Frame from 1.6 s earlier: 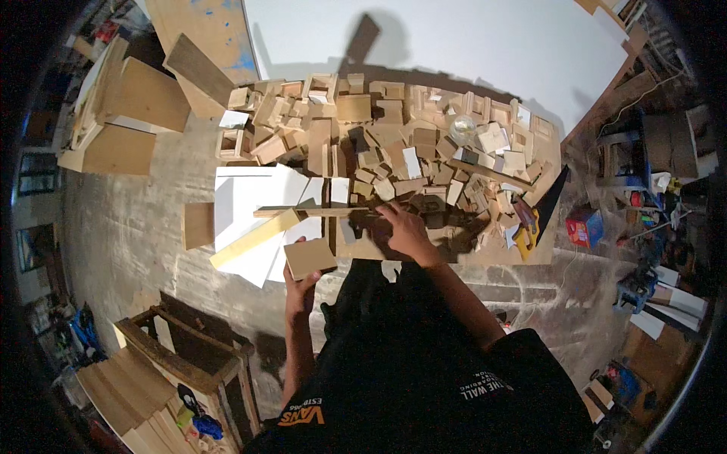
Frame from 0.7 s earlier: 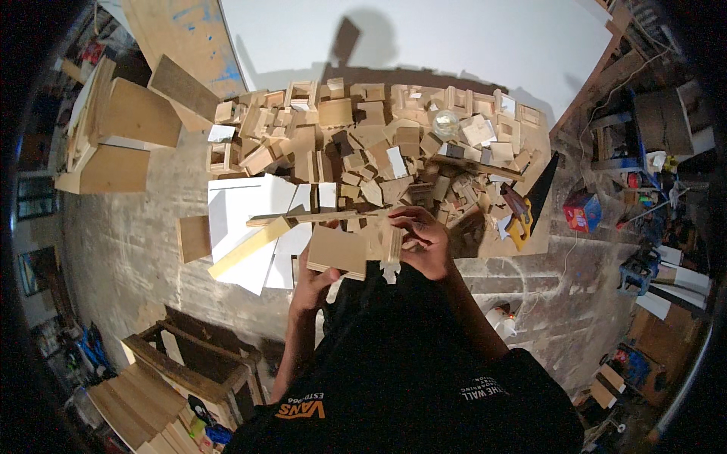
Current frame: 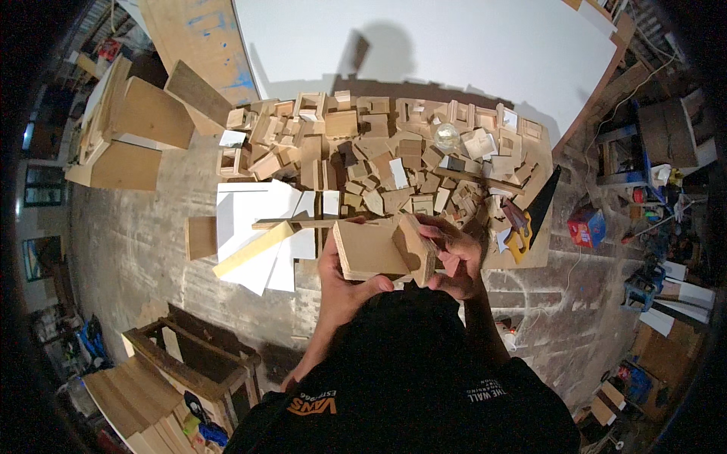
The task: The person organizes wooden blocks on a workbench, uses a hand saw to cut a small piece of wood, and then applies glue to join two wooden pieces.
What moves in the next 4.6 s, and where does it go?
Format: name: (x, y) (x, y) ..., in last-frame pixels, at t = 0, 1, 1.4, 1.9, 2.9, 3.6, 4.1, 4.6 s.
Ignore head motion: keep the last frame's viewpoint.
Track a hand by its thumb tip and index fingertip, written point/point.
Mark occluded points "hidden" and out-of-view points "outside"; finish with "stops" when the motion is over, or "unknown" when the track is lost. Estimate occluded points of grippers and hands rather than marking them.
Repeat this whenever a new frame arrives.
large square plywood block: (370, 250) (367, 236) (362, 235) (301, 232) (350, 287) (407, 260) (466, 240) (463, 232)
small plywood offcut: (416, 250) (406, 232) (400, 234) (486, 226) hidden hidden hidden hidden
small pale square wood block: hidden hidden hidden hidden (449, 198) (493, 226) (503, 231) (499, 229)
left hand: (396, 285)/(362, 224) (367, 255)/(365, 213) (362, 253)/(361, 213) (296, 238)/(298, 219) (352, 298)/(335, 273) (417, 270)/(390, 242) (484, 259)/(446, 218) (482, 256)/(448, 211)
right hand: (428, 289)/(422, 224) (407, 259)/(412, 206) (397, 258)/(407, 206) (469, 232)/(492, 212) (446, 207)/(454, 188) (510, 230)/(486, 217) (510, 255)/(497, 209) (504, 253)/(497, 205)

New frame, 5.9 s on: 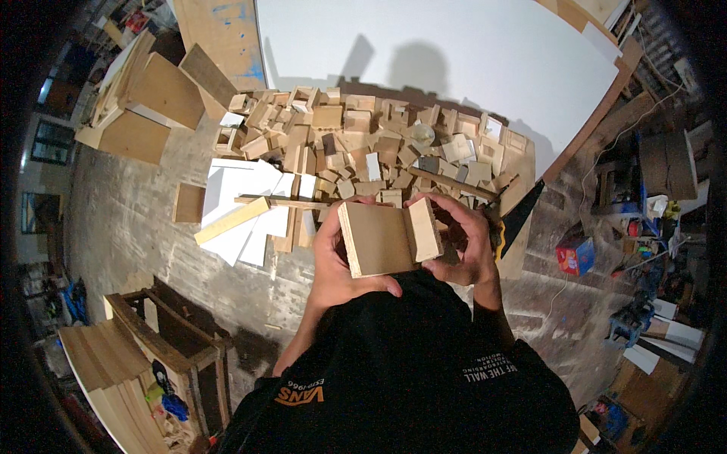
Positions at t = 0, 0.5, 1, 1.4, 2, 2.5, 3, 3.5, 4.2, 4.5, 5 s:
large square plywood block: (377, 238) (357, 238) (347, 238) (361, 254) (334, 253) (318, 236) (350, 218) (347, 212) (354, 210) (355, 215) (354, 221)
small pale square wood block: (424, 229) (585, 349) (508, 259) (466, 218) (401, 180) (408, 176) (389, 192) (384, 188) (391, 190) (391, 194) (387, 206)
left hand: (401, 292)/(371, 200) (369, 278)/(344, 211) (361, 267)/(336, 217) (375, 283)/(350, 228) (347, 277)/(324, 228) (327, 260)/(310, 218) (368, 258)/(339, 189) (366, 252)/(334, 185) (374, 254)/(343, 182) (363, 238)/(351, 191) (357, 232)/(355, 202)
right hand: (428, 261)/(424, 193) (485, 277)/(485, 223) (576, 446)/(581, 451) (461, 245)/(467, 213) (409, 189)/(398, 166) (410, 194)/(412, 166) (398, 235)/(403, 186) (398, 222)/(401, 183) (404, 223)/(407, 183) (400, 223)/(407, 186) (398, 229)/(404, 196)

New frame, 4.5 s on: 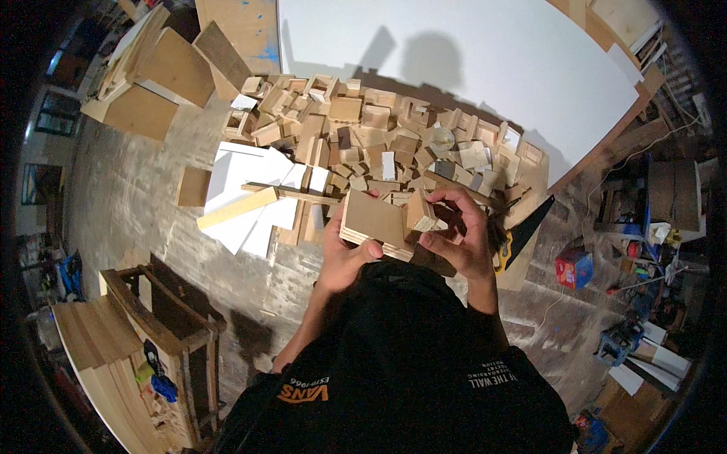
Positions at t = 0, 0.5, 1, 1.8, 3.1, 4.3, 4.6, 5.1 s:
large square plywood block: (375, 224) (372, 229) (332, 235) (372, 251) (458, 236) (459, 258) (394, 243) (352, 272)
small pale square wood block: (420, 212) (415, 221) (436, 216) (447, 218) stops
small rectangular plywood block: hidden hidden (521, 196) (514, 198) (531, 248) (517, 262) (510, 226) (504, 224)
left hand: (384, 251)/(370, 196) (376, 244)/(373, 207) (330, 240)/(322, 218) (377, 264)/(359, 233) (469, 265)/(449, 208) (474, 308)/(458, 219) (412, 277)/(382, 213) (366, 285)/(335, 252)
right hand: (422, 238)/(431, 198) (418, 243)/(426, 208) (420, 215)/(433, 204) (505, 195)/(517, 183) (498, 266)/(505, 209) (490, 285)/(502, 225) (495, 238)/(513, 214) (493, 231)/(508, 214)

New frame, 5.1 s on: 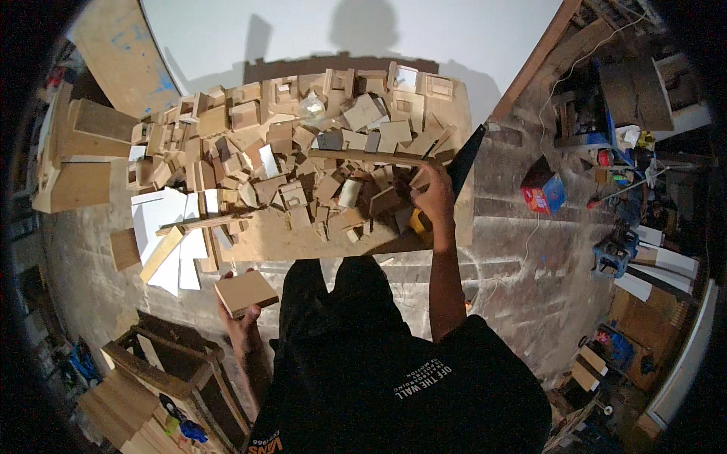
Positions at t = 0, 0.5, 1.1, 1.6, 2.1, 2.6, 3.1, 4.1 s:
large square plywood block: (245, 293) (258, 290) (259, 278) (250, 271) (298, 255) (279, 271) (259, 283) (255, 295)
narrow wooden strip: (441, 155) (441, 155) (438, 143) (437, 146) (355, 239) (324, 257) (307, 275) (306, 294)
left hand: (255, 305)/(230, 275) (270, 304)/(242, 274) (271, 290)/(241, 261) (259, 284)/(236, 253) (311, 303)/(289, 216) (287, 323)/(281, 218) (259, 334)/(266, 228) (272, 357)/(253, 239)
right hand: (414, 189)/(426, 164) (439, 131)/(450, 125) (434, 137)/(440, 130) (454, 145)/(457, 135) (371, 210)/(367, 190) (341, 221)/(340, 199) (323, 242)/(327, 212) (325, 255)/(324, 221)

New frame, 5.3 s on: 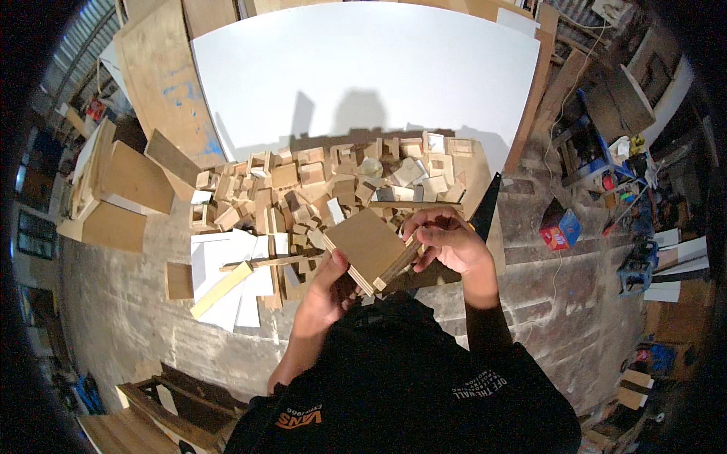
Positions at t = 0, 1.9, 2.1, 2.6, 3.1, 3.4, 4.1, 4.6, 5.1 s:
large square plywood block: (365, 246) (363, 241) (361, 246) (362, 247) (358, 236) (355, 231) stops
narrow wooden strip: (399, 263) (388, 265) (386, 266) (382, 266) (388, 255) (387, 248) (380, 245) (382, 245) (387, 250)
left hand: (334, 250)/(360, 244) (376, 276)/(375, 252) (380, 282)/(374, 258) (380, 280)/(371, 256) (369, 271)/(368, 246) (365, 266)/(364, 243) (341, 253)/(349, 237) (338, 248)/(349, 241) (344, 252)/(354, 246)
right hand: (421, 232)/(411, 235) (409, 249)/(403, 237) (410, 254)/(402, 242) (404, 263)/(397, 246) (402, 262)/(397, 240) (399, 252)/(395, 231) (400, 241)/(395, 224) (401, 241)/(397, 224) (406, 246)/(400, 227)

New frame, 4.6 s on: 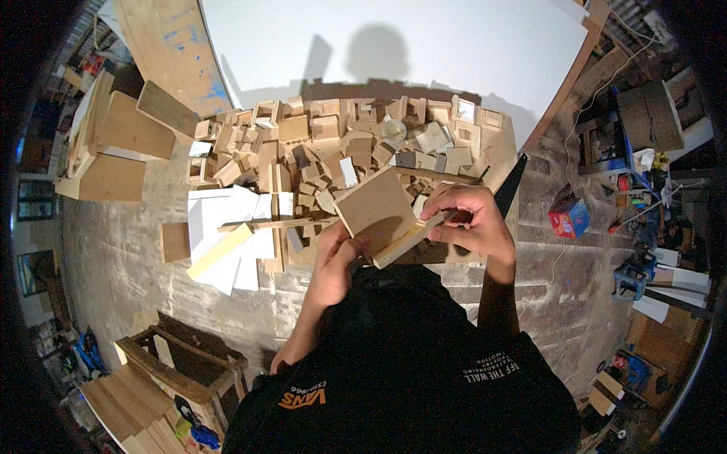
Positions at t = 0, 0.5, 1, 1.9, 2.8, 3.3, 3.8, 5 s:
large square plywood block: (376, 211) (381, 218) (371, 224) (345, 231) (339, 239) (347, 245) (343, 231) (386, 244)
narrow wooden strip: (407, 239) (413, 247) (404, 252) (384, 257) (384, 259) (385, 261) (395, 254) (463, 216)
left hand: (355, 239)/(369, 228) (363, 246)/(374, 237) (358, 252)/(371, 238) (333, 256)/(352, 252) (374, 281)/(366, 248) (377, 283)/(368, 250) (338, 230)/(339, 224) (469, 244)/(468, 231)
right hand: (429, 238)/(428, 217) (434, 244)/(431, 222) (427, 246)/(424, 227) (407, 251)/(404, 231) (409, 253)/(406, 235) (409, 256)/(407, 234) (415, 254)/(414, 236) (470, 249)/(482, 232)

